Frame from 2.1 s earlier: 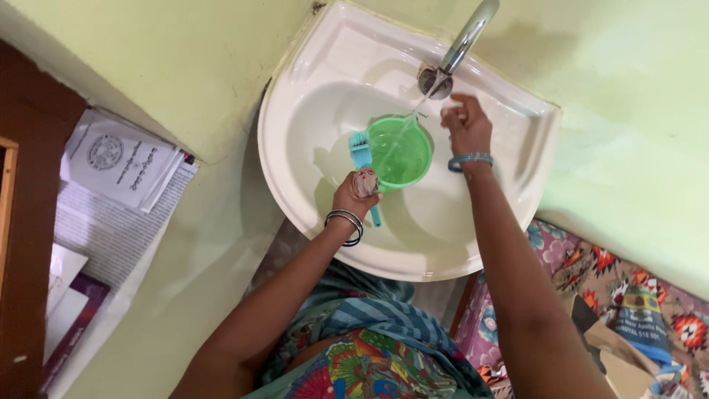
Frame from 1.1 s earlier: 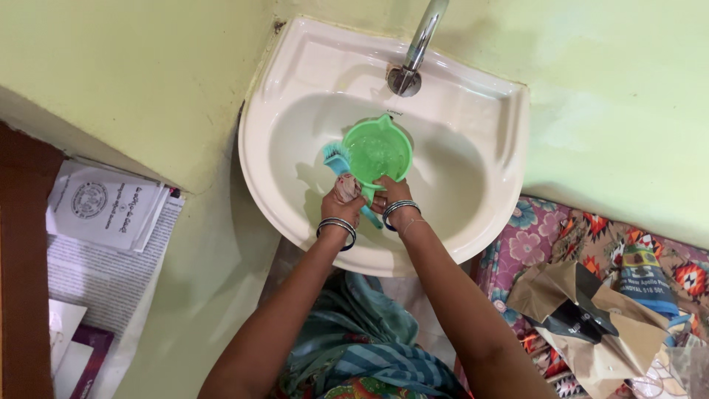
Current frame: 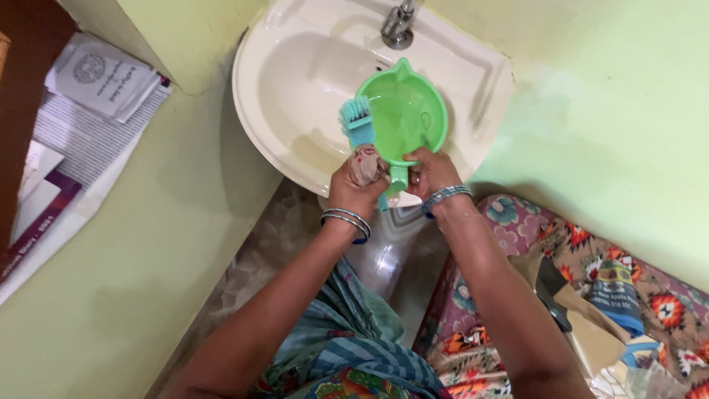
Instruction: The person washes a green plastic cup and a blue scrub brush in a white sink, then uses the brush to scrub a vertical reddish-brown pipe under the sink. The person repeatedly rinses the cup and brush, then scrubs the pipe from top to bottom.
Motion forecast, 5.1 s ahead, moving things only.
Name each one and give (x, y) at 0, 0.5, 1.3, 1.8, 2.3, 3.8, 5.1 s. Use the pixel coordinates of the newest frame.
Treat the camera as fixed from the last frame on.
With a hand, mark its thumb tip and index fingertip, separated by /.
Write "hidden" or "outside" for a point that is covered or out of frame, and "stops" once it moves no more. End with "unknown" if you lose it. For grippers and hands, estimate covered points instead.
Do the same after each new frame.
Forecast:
green plastic cup: (403, 116) (399, 292) (301, 387) (334, 353) (342, 334) (317, 297) (320, 286)
blue scrub brush: (362, 139) (394, 275) (334, 362) (341, 345) (341, 324) (327, 270) (353, 273)
red patterned rag: (364, 165) (394, 304) (336, 380) (339, 361) (339, 336) (326, 264) (321, 248)
left hand: (388, 177)/(382, 162) (405, 327)/(405, 298) outside/(332, 378) (341, 376)/(342, 358) (339, 348)/(337, 334) (328, 275)/(328, 269) (325, 256)/(319, 251)
right hand: (411, 155)/(409, 154) (440, 299)/(438, 285) (373, 379)/(372, 381) (372, 358)/(372, 355) (361, 337)/(364, 334) (334, 289)/(336, 283) (345, 277)/(349, 275)

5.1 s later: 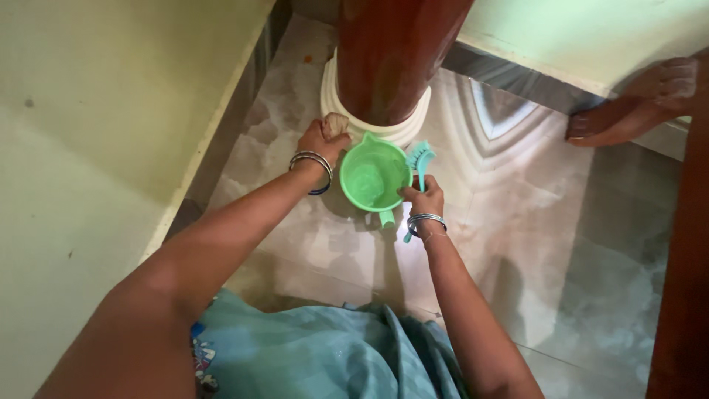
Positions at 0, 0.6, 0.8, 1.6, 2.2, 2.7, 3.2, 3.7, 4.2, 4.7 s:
green plastic cup: (376, 175) (284, 149) stops
blue scrub brush: (420, 178) (343, 211) (385, 211) (449, 68) hidden outside hidden hidden outside outside
red patterned rag: (335, 125) (351, 137) (335, 198) (319, 249) stops
left hand: (349, 137)/(331, 130) (357, 156)/(345, 146) (350, 206)/(342, 201) (415, 190)/(420, 156) outside (545, 22)/outside unknown
right hand: (401, 189)/(409, 183) (335, 221)/(336, 218) (377, 217)/(377, 211) (479, 122)/(467, 73) unknown

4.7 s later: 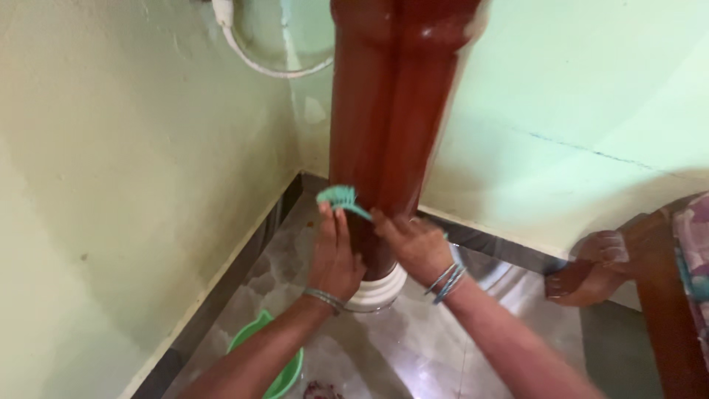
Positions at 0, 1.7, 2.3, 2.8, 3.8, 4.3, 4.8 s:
blue scrub brush: (362, 213) (380, 171) (378, 175) (376, 178) (365, 268) (389, 146) (377, 199)
left hand: (358, 254)/(335, 209) (366, 204)/(359, 164) (395, 100)/(390, 71) (337, 187)/(336, 178) (343, 251)/(337, 248) (331, 128)/(327, 127) (348, 119)/(339, 114)
right hand: (386, 235)/(375, 210) (403, 197)/(399, 171) (504, 79)/(500, 84) (399, 196)/(400, 189) (373, 279)/(385, 277) (405, 167)/(418, 152) (427, 127)/(404, 105)

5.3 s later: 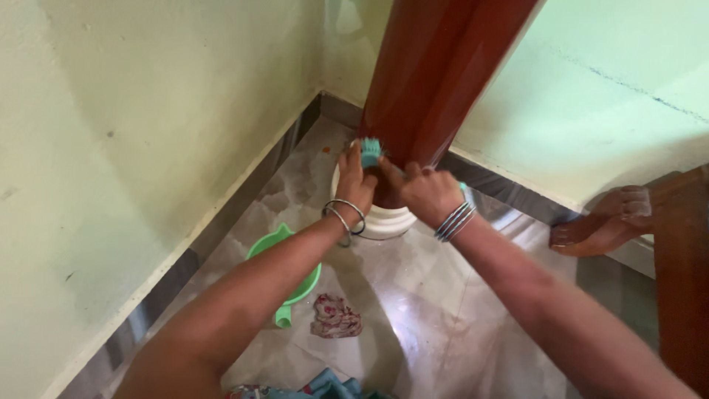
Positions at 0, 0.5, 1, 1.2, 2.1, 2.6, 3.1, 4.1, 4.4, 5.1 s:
blue scrub brush: (379, 162) (380, 115) (383, 56) (384, 27) outside outside (440, 93) (458, 13) outside (424, 82)
left hand: (370, 176)/(356, 134) (407, 9)/outside (418, 30)/outside (386, 87)/(365, 43) (471, 41)/outside (628, 15)/outside (447, 138)/(406, 87) (505, 1)/outside (456, 49)/outside (446, 130)/(411, 61)

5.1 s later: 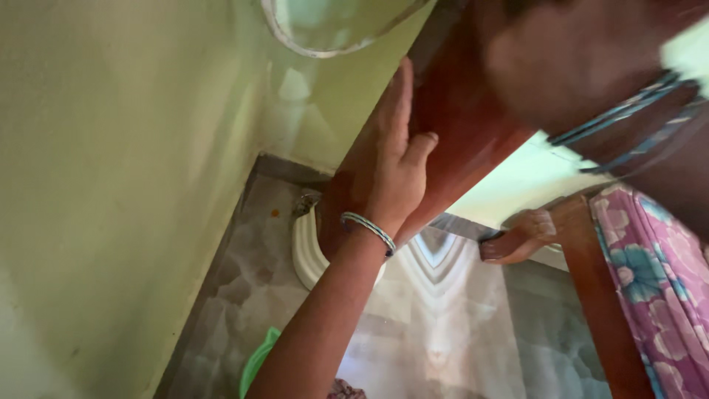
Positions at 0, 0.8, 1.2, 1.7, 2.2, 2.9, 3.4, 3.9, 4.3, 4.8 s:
blue scrub brush: (406, 88) (362, 150) (422, 82) (398, 89) (392, 93) (345, 163) (352, 222) (355, 167) (340, 213) (338, 183)
left hand: (424, 142)/(402, 66) (354, 146)/(356, 131) (397, 94)/(390, 77) (352, 127)/(365, 136) (354, 133)/(373, 130) (319, 165)/(331, 175) (322, 179)/(326, 190) (316, 168)/(318, 196) (329, 166)/(332, 185) (309, 170)/(312, 190)
right hand: (521, 69)/(524, 25) (384, 181)/(372, 146) (480, 122)/(453, 88) (421, 132)/(430, 120) (427, 143)/(427, 126) (344, 192)/(347, 187) (367, 241)/(361, 224) (348, 182)/(356, 178) (345, 229)/(343, 216) (341, 203)/(342, 189)

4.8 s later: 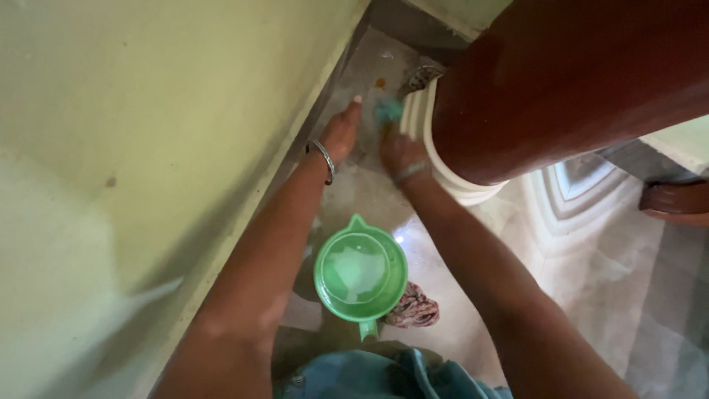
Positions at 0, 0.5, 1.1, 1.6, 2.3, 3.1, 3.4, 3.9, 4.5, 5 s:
blue scrub brush: (389, 117) (400, 206) (409, 91) (405, 162) (383, 149) (420, 90) (383, 158) outside outside (394, 111)
left hand: (358, 99)/(358, 123) (365, 114)/(360, 140) (343, 80)/(352, 94) (351, 97)/(353, 105) (355, 97)/(356, 111) (342, 62)/(356, 57) (359, 110)/(362, 104) outside outside (394, 88)/(386, 88)
right hand: (389, 143)/(393, 126) (424, 228)/(409, 199) (413, 117)/(418, 95) (424, 190)/(416, 159) (398, 182)/(392, 153) (441, 152)/(439, 104) (396, 193)/(394, 156) (635, 44)/outside outside (403, 146)/(399, 109)

